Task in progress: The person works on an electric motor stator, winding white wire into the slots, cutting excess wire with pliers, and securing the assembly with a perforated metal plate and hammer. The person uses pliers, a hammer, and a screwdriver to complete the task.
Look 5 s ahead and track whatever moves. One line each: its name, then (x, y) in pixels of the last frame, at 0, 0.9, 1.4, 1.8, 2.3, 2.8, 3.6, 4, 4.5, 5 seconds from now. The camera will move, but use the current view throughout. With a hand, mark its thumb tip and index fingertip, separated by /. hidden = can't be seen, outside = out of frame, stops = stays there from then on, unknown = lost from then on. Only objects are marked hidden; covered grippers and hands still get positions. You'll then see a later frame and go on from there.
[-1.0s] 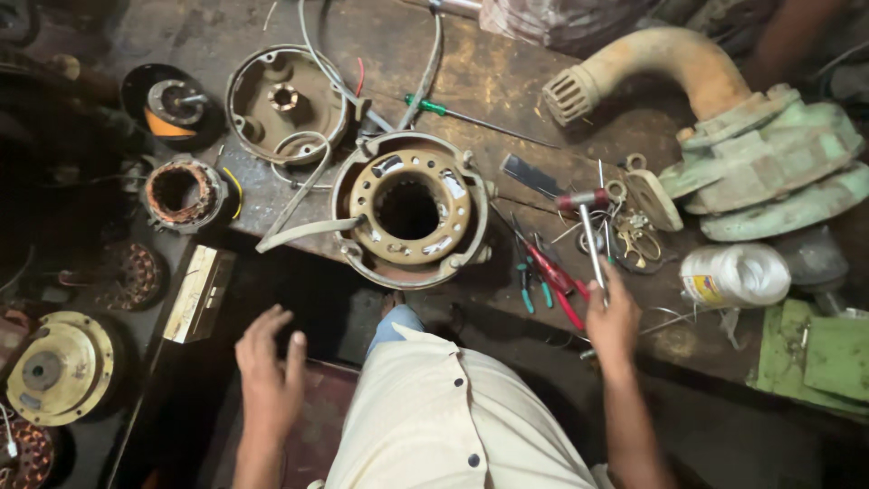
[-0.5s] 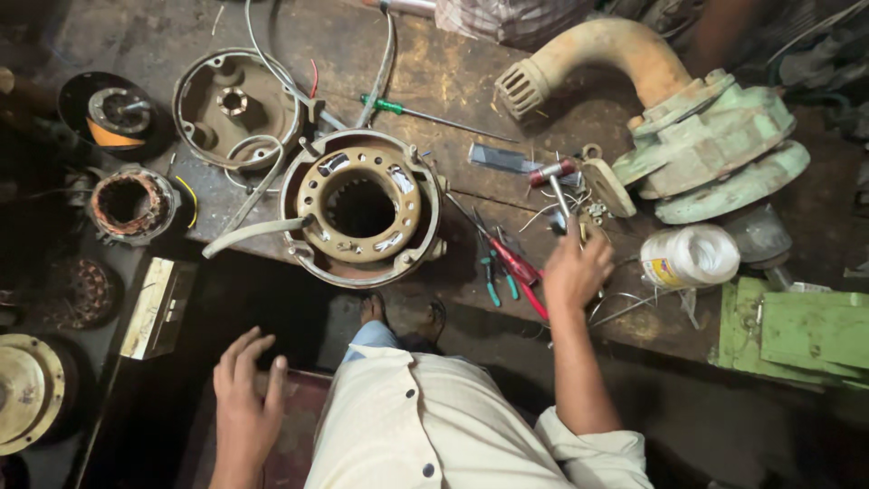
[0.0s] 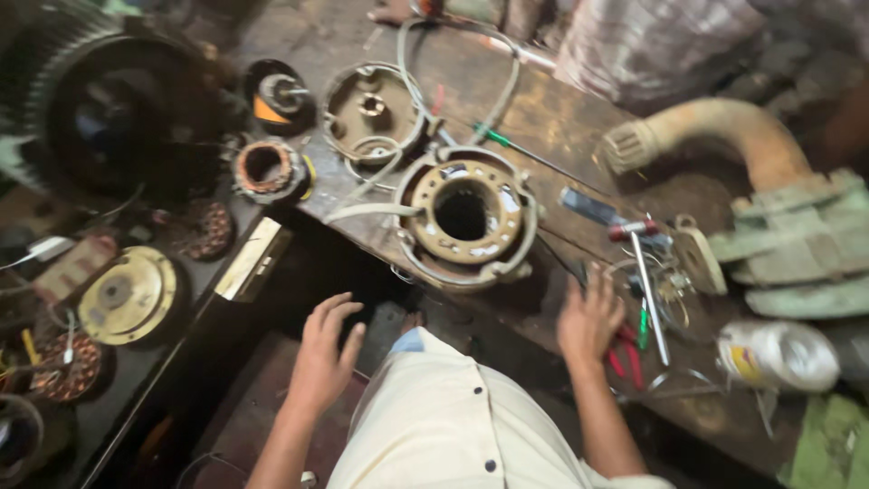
round metal motor end cover: (372, 110) (372, 110) (372, 110) (372, 110) (372, 110) (374, 112) (386, 129) (384, 129) (382, 121) (377, 44)
long grey power cable: (361, 189) (361, 189) (361, 189) (361, 189) (361, 189) (361, 189) (361, 189) (427, 159) (434, 151) (431, 128)
left hand: (362, 329)/(357, 307) (312, 175)/(325, 154) (424, 121)/(433, 105) (449, 95)/(449, 93) (377, 159)/(393, 149) (375, 95)/(377, 75) (344, 152)/(351, 161) (339, 148)/(344, 162) (334, 131)/(340, 155) outside/(311, 10)
right hand: (570, 296)/(573, 275) (528, 284)/(534, 266) (489, 303)/(501, 288) (475, 326)/(486, 311) (477, 283)/(482, 272) (388, 201)/(389, 183) (297, 185)/(307, 152) (403, 128)/(413, 132) (399, 113)/(417, 111) (425, 120)/(435, 119)

